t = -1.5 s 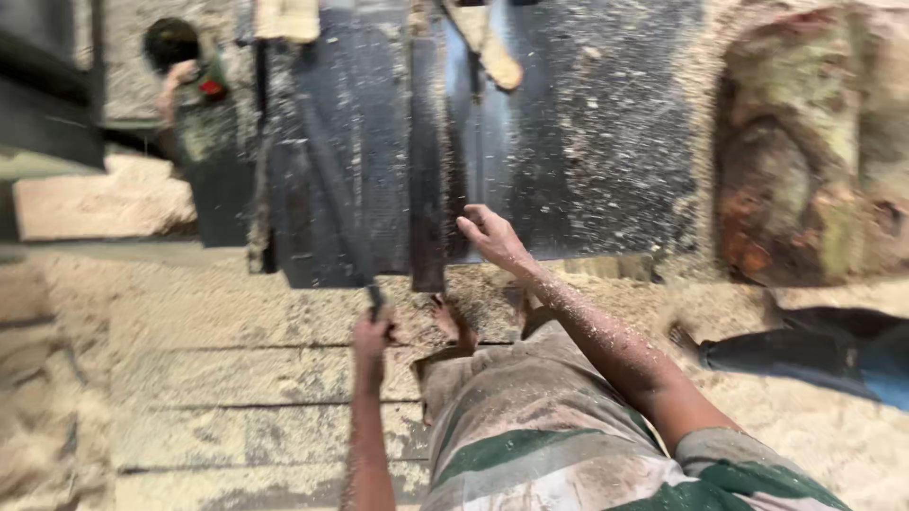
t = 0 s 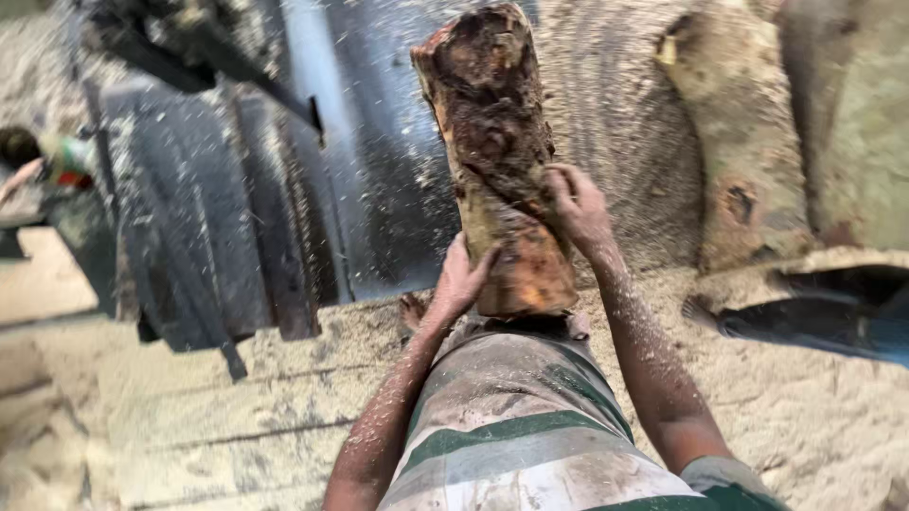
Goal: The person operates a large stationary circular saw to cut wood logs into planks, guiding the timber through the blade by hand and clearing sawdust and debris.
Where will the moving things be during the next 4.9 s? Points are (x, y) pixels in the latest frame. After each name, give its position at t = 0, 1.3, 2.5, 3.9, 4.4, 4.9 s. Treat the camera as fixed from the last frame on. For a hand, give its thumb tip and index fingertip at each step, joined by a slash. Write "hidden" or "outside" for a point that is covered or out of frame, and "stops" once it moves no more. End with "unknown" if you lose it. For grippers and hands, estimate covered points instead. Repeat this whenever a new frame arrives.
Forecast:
knotty brown log with reddish wood: (497, 159) (458, 145) (422, 207) (362, 25) outside outside
left hand: (500, 248)/(466, 230) (434, 232)/(462, 240) (393, 288)/(421, 280) (316, 109)/(357, 131) (312, 94)/(343, 106) (308, 85)/(319, 76)
right hand: (551, 179)/(561, 168) (532, 189)/(534, 189) (486, 261)/(496, 257) (423, 70)/(440, 49) (430, 58)/(454, 35) outside

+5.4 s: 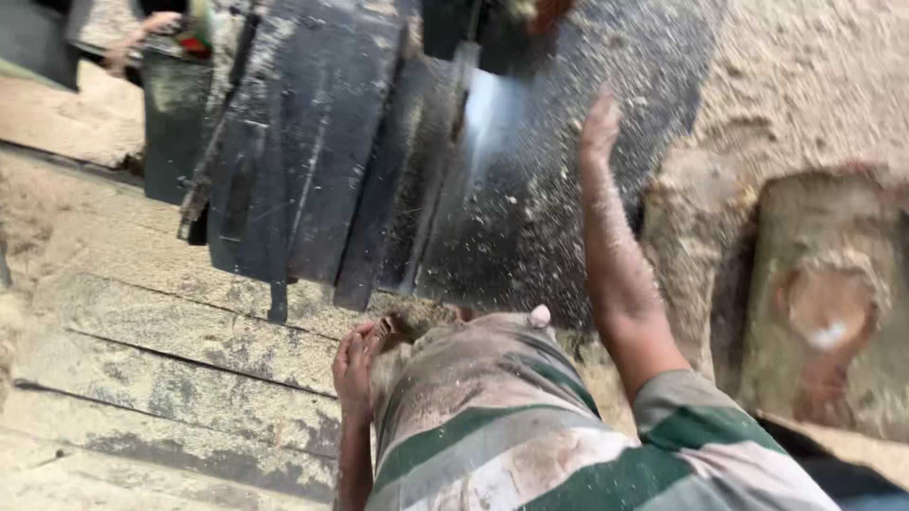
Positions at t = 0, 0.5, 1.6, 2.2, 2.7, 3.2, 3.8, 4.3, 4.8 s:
left hand: (354, 338)/(370, 328) (381, 365)/(390, 361) (428, 352)/(420, 331) (397, 381)/(386, 358) (391, 394)/(381, 365) (385, 400)/(376, 372) (381, 397)/(373, 365) (381, 403)/(371, 373) (379, 400)/(369, 371)
right hand: (608, 86)/(603, 86) (581, 221)/(574, 220) (435, 351)/(432, 325) (567, 324)/(586, 309) (535, 298)/(573, 270) (525, 286)/(555, 251) (507, 313)/(549, 284) (501, 267)/(538, 239) (489, 316)/(517, 285)

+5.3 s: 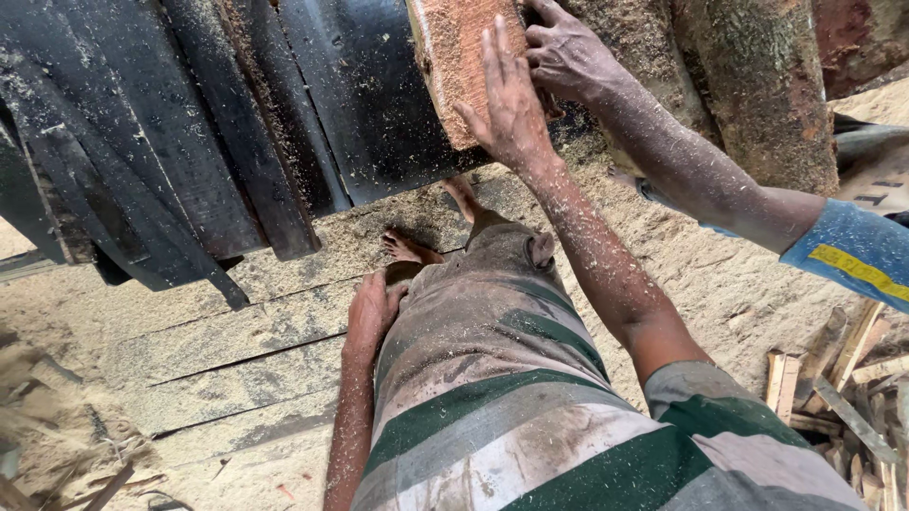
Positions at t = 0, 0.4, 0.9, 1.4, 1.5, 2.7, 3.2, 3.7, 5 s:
short flat metal bar: (88, 196) (88, 196) (88, 196) (88, 196) (88, 196) (88, 196) (88, 196) (88, 196) (413, 126)
left hand: (404, 289)/(382, 271) (407, 289)/(384, 274) (406, 292)/(384, 278) (407, 293)/(388, 279) (408, 293)/(388, 279) (417, 287)/(393, 274) (406, 282)/(380, 267) (284, 206)/(268, 194) (405, 169)/(402, 144)
right hand: (458, 106)/(496, 35) (455, 71)/(509, 2) (462, 74)/(518, 2) (508, 71)/outside (518, 63)/outside (528, 54)/(529, 25) (541, 48)/(545, 21) (542, 56)/(547, 58) (402, 128)/(385, 129)

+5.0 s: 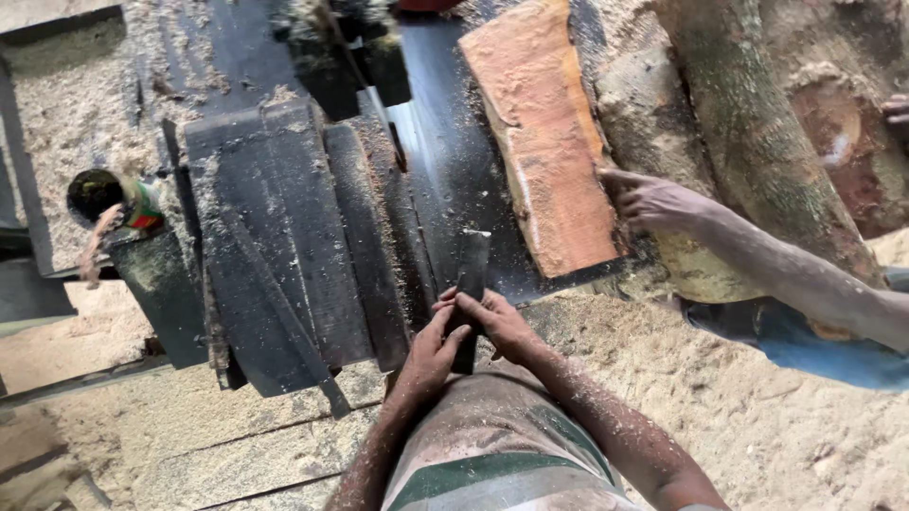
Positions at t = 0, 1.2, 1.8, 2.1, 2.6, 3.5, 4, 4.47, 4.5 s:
short flat metal bar: (469, 295) (563, 252) (572, 258) (594, 234) (637, 229) (619, 233) (585, 248) (575, 240) (572, 227)
left hand: (460, 327)/(459, 307) (552, 254)/(570, 267) (557, 257)/(560, 257) (525, 287)/(474, 263) (535, 297)/(490, 277) (536, 294)/(482, 271) stops
right hand: (461, 296)/(448, 296) (559, 262)/(562, 265) (573, 252)/(563, 254) (597, 252)/(595, 248) (629, 259)/(632, 256) (620, 256)/(621, 239) (578, 276)/(589, 250) (566, 249)/(577, 226) (567, 242)/(575, 220)

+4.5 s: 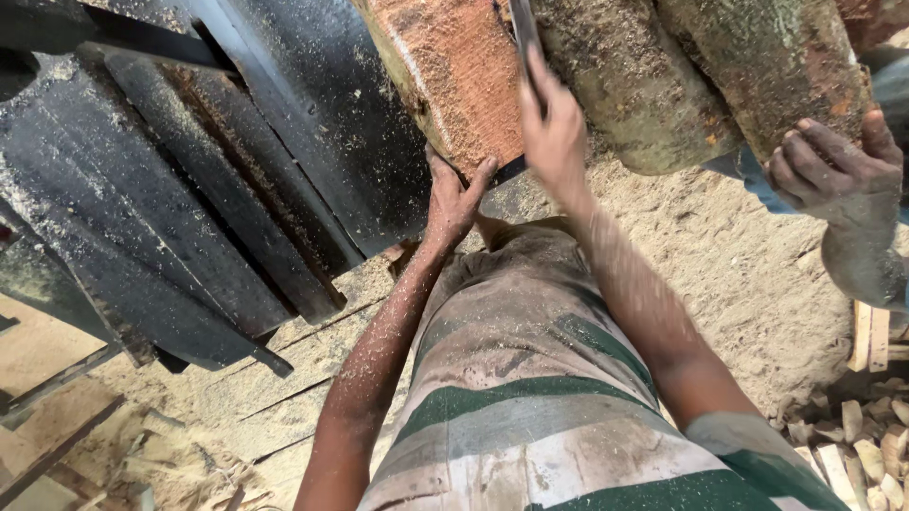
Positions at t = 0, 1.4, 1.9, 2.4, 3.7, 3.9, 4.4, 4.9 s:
short flat metal bar: (528, 57) (566, 70) (606, 44) (626, 39) (540, 67) (584, 28) (610, 27) (639, 22)
left hand: (491, 159)/(433, 136) (478, 168)/(446, 138) (471, 164)/(444, 136) (468, 164)/(440, 135) (474, 156)/(438, 131) (478, 160)/(448, 131) (477, 153)/(445, 124) (480, 152)/(446, 124)
right hand: (526, 78)/(533, 38) (580, 95)/(583, 86) (606, 61)/(598, 71) (617, 42)/(614, 40) (578, 59)/(567, 104) (590, 67)/(589, 59) (602, 80)/(603, 72) (593, 52)/(604, 37)

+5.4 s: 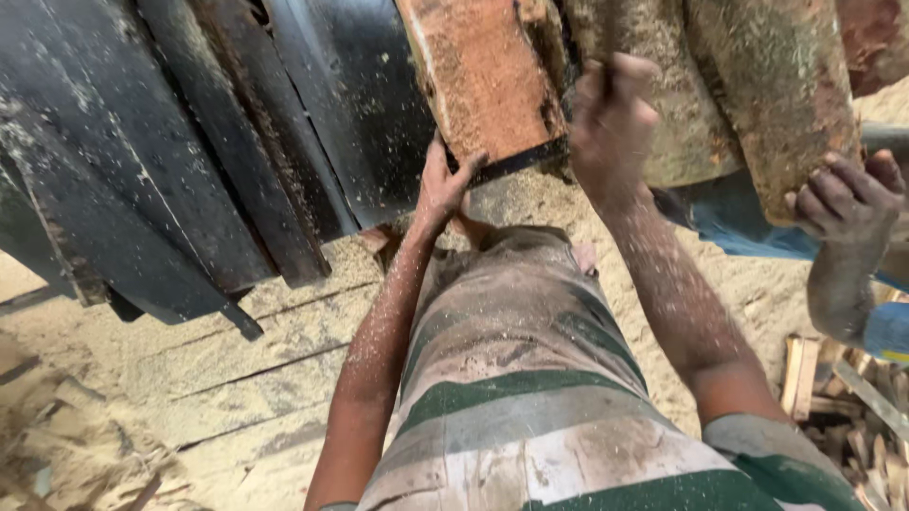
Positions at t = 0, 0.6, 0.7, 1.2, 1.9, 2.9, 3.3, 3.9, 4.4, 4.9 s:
knotty brown log with reddish wood: (480, 60) (480, 60) (480, 60) (480, 60) (480, 60) outside outside (385, 122) (346, 136) (331, 125)
short flat metal bar: (604, 57) (587, 54) (564, 55) (327, 181) (114, 239) (86, 211) stops
left hand: (482, 157)/(454, 128) (482, 151)/(458, 132) (481, 157)/(448, 136) (353, 180)/(377, 176) (148, 209)/(116, 211) (474, 45)/(387, 45) (471, 86)/(411, 116) (403, 205)/(443, 193) (368, 235)/(397, 215) (377, 218)/(362, 211)
right hand: (586, 90)/(597, 76) (583, 99)/(603, 66) (569, 110)/(591, 77) (378, 248)/(352, 179) (443, 192)/(447, 151) outside (530, 40)/(530, 66) (449, 260)/(502, 208) (451, 235)/(472, 204) (449, 186)/(466, 166)

